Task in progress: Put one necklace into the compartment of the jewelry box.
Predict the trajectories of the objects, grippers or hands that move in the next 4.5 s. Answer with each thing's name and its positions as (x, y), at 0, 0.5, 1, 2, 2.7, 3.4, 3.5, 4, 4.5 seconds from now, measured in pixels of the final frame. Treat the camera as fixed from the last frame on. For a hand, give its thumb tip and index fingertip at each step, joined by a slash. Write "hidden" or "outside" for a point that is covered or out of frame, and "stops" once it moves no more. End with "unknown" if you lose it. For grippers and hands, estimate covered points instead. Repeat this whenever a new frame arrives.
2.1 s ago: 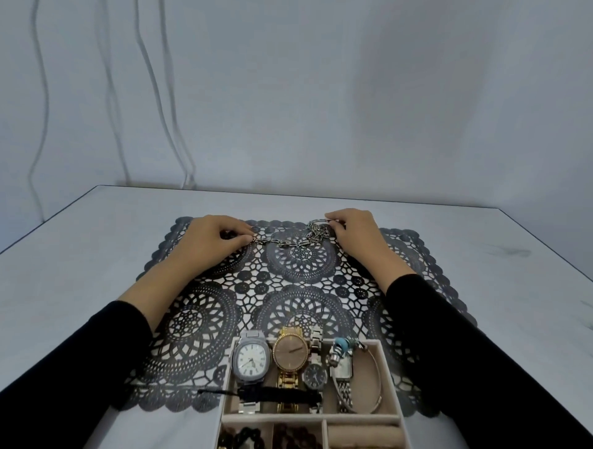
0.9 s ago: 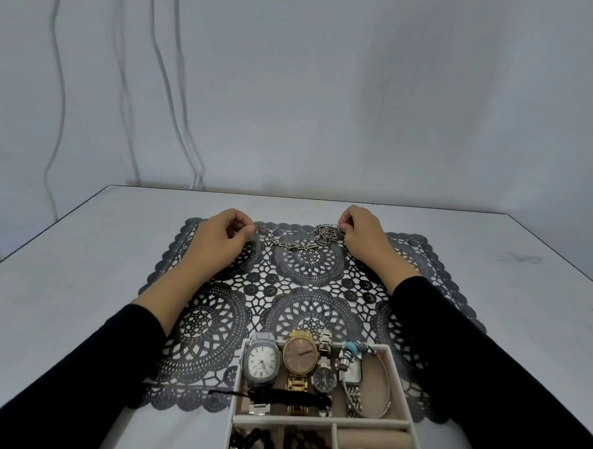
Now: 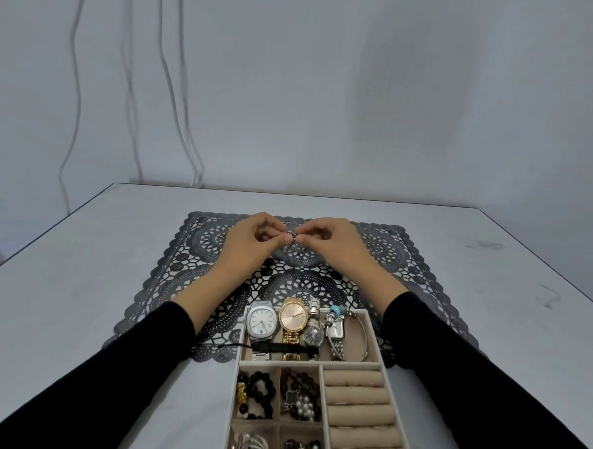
silver chain necklace: (294, 237) (297, 239) (311, 240) (311, 247) (308, 249) (306, 253) (308, 253) (307, 255) (302, 254)
left hand: (291, 238)/(283, 231) (299, 242)/(285, 233) (285, 240)/(294, 231) (273, 249)/(285, 240) (248, 249)/(268, 246) (257, 251)/(273, 240) (261, 253)/(271, 246) (254, 250)/(256, 246) (242, 248)/(246, 239)
right hand: (295, 238)/(294, 231) (299, 244)/(299, 242) (338, 250)/(336, 250) (357, 255)/(354, 252) (361, 253)/(356, 252) (361, 253)/(356, 248) (360, 252)/(353, 244) (361, 253)/(358, 254) (364, 254)/(359, 253)

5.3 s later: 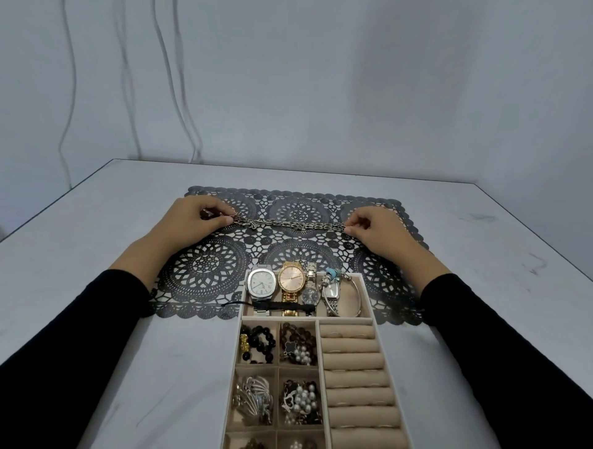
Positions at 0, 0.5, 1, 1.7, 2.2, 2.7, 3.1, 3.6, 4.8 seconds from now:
silver chain necklace: (289, 225) (289, 225) (293, 225) (301, 227) (302, 230) (310, 224) (315, 269) (318, 307) (314, 309)
left hand: (232, 219)/(234, 215) (230, 212)/(231, 210) (234, 216)/(230, 211) (228, 225)/(230, 222) (223, 220)/(224, 219) (210, 203)/(212, 204) (218, 218)/(219, 220) (235, 262)/(236, 264) (260, 298)/(270, 294)
right hand: (345, 228)/(345, 227) (349, 226)/(350, 225) (351, 224)/(353, 221) (371, 223)/(371, 215) (385, 219)/(384, 213) (409, 211)/(409, 206) (419, 212)/(419, 207) (406, 240)/(406, 232) (372, 300)/(365, 291)

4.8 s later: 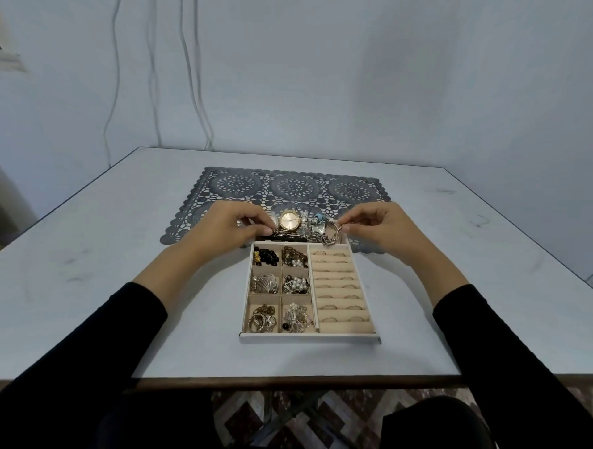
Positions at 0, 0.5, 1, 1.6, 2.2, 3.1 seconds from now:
white jewelry box with compartments: (306, 275) (306, 275) (306, 275) (306, 275) (305, 275) (300, 241)
left hand: (268, 229)/(275, 225) (270, 232)/(275, 225) (269, 233)/(275, 229) (265, 233)/(268, 212) (255, 235)/(262, 213) (257, 205)/(266, 188)
right hand: (346, 229)/(342, 225) (337, 231)/(338, 228) (339, 235)/(332, 229) (342, 234)/(347, 215) (348, 238)/(343, 222) (337, 208)/(333, 197)

